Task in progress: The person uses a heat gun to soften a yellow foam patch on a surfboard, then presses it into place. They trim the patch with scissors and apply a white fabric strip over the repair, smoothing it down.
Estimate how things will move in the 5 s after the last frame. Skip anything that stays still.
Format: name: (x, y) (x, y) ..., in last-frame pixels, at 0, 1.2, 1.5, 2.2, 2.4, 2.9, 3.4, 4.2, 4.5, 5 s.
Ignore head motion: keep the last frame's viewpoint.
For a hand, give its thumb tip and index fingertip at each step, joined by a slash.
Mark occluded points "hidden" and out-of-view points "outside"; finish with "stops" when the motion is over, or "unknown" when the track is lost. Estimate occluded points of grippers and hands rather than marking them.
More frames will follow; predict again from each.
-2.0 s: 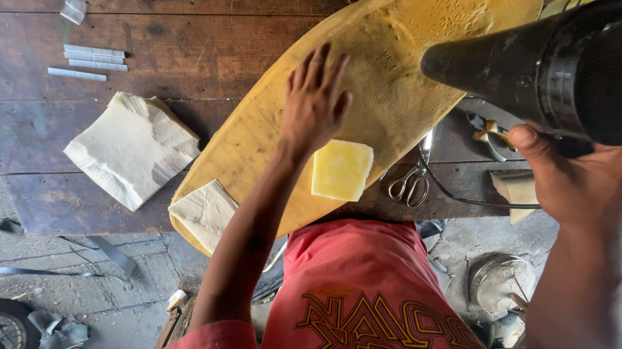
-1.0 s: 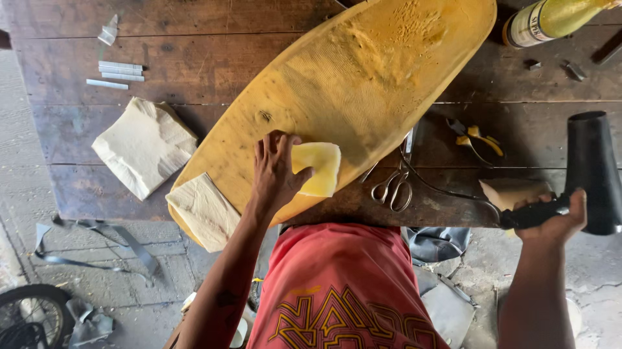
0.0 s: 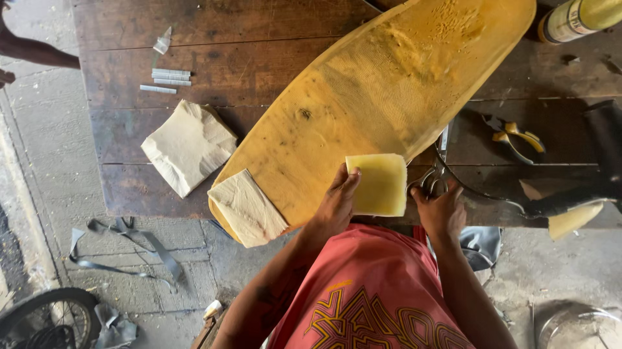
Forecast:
large metal scissors: (436, 173) (421, 211) (413, 200) (412, 193) (412, 192) (406, 193) (401, 196) (400, 192) (395, 199) (390, 196)
yellow-and-white foam patch: (377, 184) (409, 119) (414, 124) (411, 126) (411, 126) (401, 135) (396, 134) (393, 147) (387, 150) (380, 138)
left hand: (356, 170)/(365, 159) (401, 141)/(394, 105) (403, 148)/(398, 114) (400, 150)/(394, 109) (404, 150)/(394, 109) (395, 148)/(380, 101) (389, 144)/(375, 102) (381, 158)/(371, 116) (378, 159)/(369, 118) (372, 145)/(360, 108)
right hand: (413, 191)/(454, 182) (392, 265)/(400, 217) (390, 256)/(397, 205) (389, 238)/(402, 212) (387, 237)/(403, 214) (387, 239)/(393, 223) (382, 241)/(389, 216) (390, 236)/(385, 207) (393, 244)/(377, 207) (399, 237)/(375, 211)

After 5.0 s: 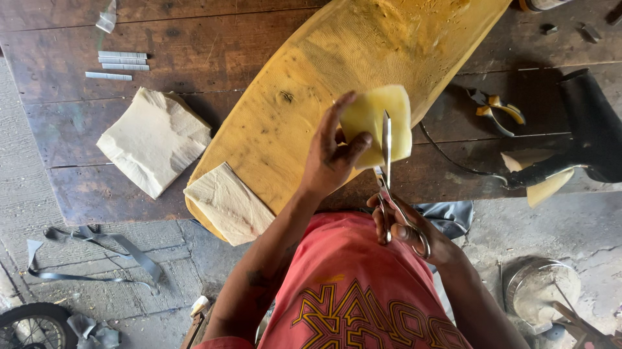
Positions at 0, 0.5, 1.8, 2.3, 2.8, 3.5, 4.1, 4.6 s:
large metal scissors: (386, 184) (383, 184) (400, 191) (396, 183) (341, 172) (313, 186) (319, 192) (319, 192)
yellow-and-white foam patch: (377, 126) (374, 127) (388, 139) (388, 158) (321, 151) (264, 186) (307, 159) (408, 15)
left hand: (367, 134)/(352, 93) (364, 138)/(350, 94) (377, 151)/(361, 100) (381, 167)/(364, 117) (322, 159)/(301, 122) (241, 175)/(257, 135) (288, 154)/(304, 116) outside
right hand: (400, 229)/(371, 201) (389, 235)/(371, 198) (407, 249)/(384, 209) (376, 223)/(381, 201) (337, 204)/(341, 200) (316, 213)/(329, 172) (343, 177)/(334, 163) (429, 22)/(433, 14)

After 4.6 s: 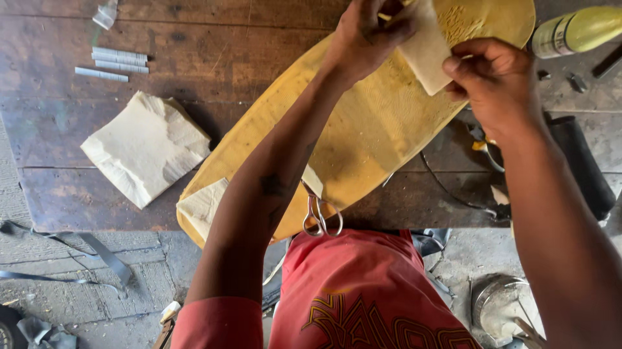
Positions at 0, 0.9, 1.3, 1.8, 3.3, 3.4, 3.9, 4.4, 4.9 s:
yellow-and-white foam patch: (426, 48) (404, 69) (404, 68) (405, 67) (404, 68) (405, 66) (401, 69) (409, 40) (403, 61)
left hand: (413, 23)/outside (395, 40)/(392, 35) (395, 37)/(392, 27) (392, 40)/(394, 25) (368, 61)/(376, 27) (361, 63)/(371, 30) (363, 54)/(367, 44) (356, 56)/(360, 31) (377, 69)/(384, 38)
right hand: (447, 60)/(450, 52) (425, 80)/(431, 75) (424, 80)/(430, 77) (425, 79)/(429, 78) (420, 100)/(439, 80) (416, 100)/(440, 80) (418, 90)/(429, 80) (434, 51)/(438, 39) (422, 80)/(426, 67)

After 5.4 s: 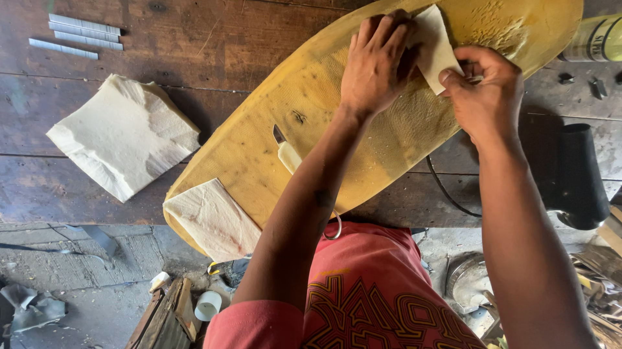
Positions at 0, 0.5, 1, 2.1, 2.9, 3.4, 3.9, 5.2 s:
yellow-and-white foam strip: (290, 157) (290, 157) (290, 157) (290, 157) (414, 189) (485, 108) (500, 86) (476, 67)
left hand: (420, 52)/(410, 22) (426, 67)/(430, 24) (422, 68)/(426, 29) (365, 34)/(362, 7) (383, 208)/(383, 170) (454, 134)/(456, 135) (448, 104)/(473, 139) (443, 103)/(441, 117)
right hand: (446, 74)/(456, 56) (442, 78)/(455, 63) (451, 75)/(477, 62) (376, 207)/(393, 176) (417, 194)/(437, 187) (513, 120)/(523, 84) (525, 78)/(536, 57) (492, 54)/(512, 29)

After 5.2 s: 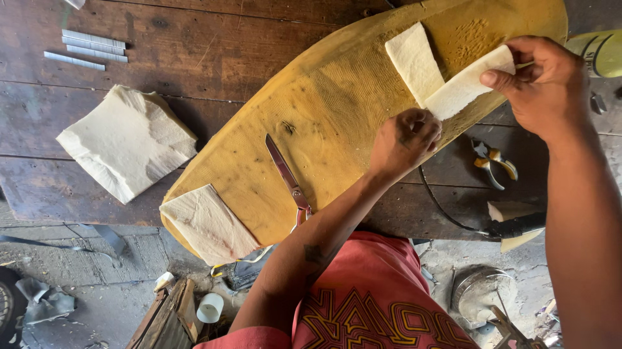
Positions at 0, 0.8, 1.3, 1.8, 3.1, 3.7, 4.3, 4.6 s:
yellow-and-white foam strip: (469, 83) (466, 85) (476, 95) (468, 81) (471, 71) (477, 71) (479, 70) (484, 68)
left hand: (435, 118)/(435, 132) (438, 118)/(434, 129) (442, 123)/(439, 132) (437, 113)/(436, 125) (423, 73)/(437, 75) (436, 78)/(434, 81) (437, 74)/(435, 74) (447, 71)/(443, 71)
right hand: (484, 72)/(504, 47) (482, 78)/(499, 56) (497, 88)/(513, 59) (485, 72)/(504, 46) (504, 59)/(510, 41) (508, 56)/(512, 44) (519, 53)/(525, 49) (538, 51)/(533, 55)

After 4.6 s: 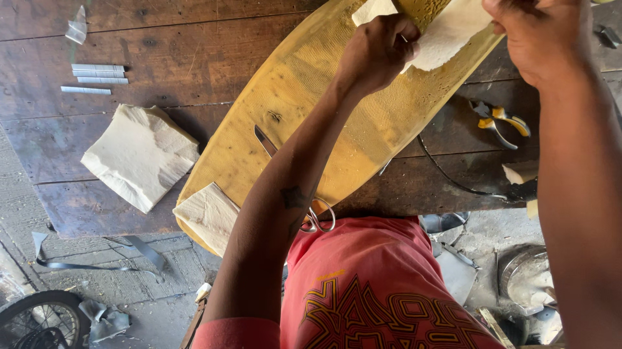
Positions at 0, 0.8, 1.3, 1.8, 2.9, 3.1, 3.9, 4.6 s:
yellow-and-white foam strip: (449, 34) (441, 40) (484, 36) (465, 67) (440, 65) stops
left hand: (415, 45)/(412, 45) (401, 49)/(404, 57) (446, 73)/(448, 70) (419, 120)/(417, 118) (413, 97)/(409, 96) (414, 98)/(412, 98) (406, 99)/(408, 99) (408, 105)/(410, 106)
right hand: (493, 6)/(490, 11) (471, 12)/(472, 15) (505, 38)/(515, 24) (486, 59)/(466, 51) (451, 52)/(436, 54) (449, 50)/(436, 45) (452, 53)/(451, 44) (447, 56)/(448, 48)

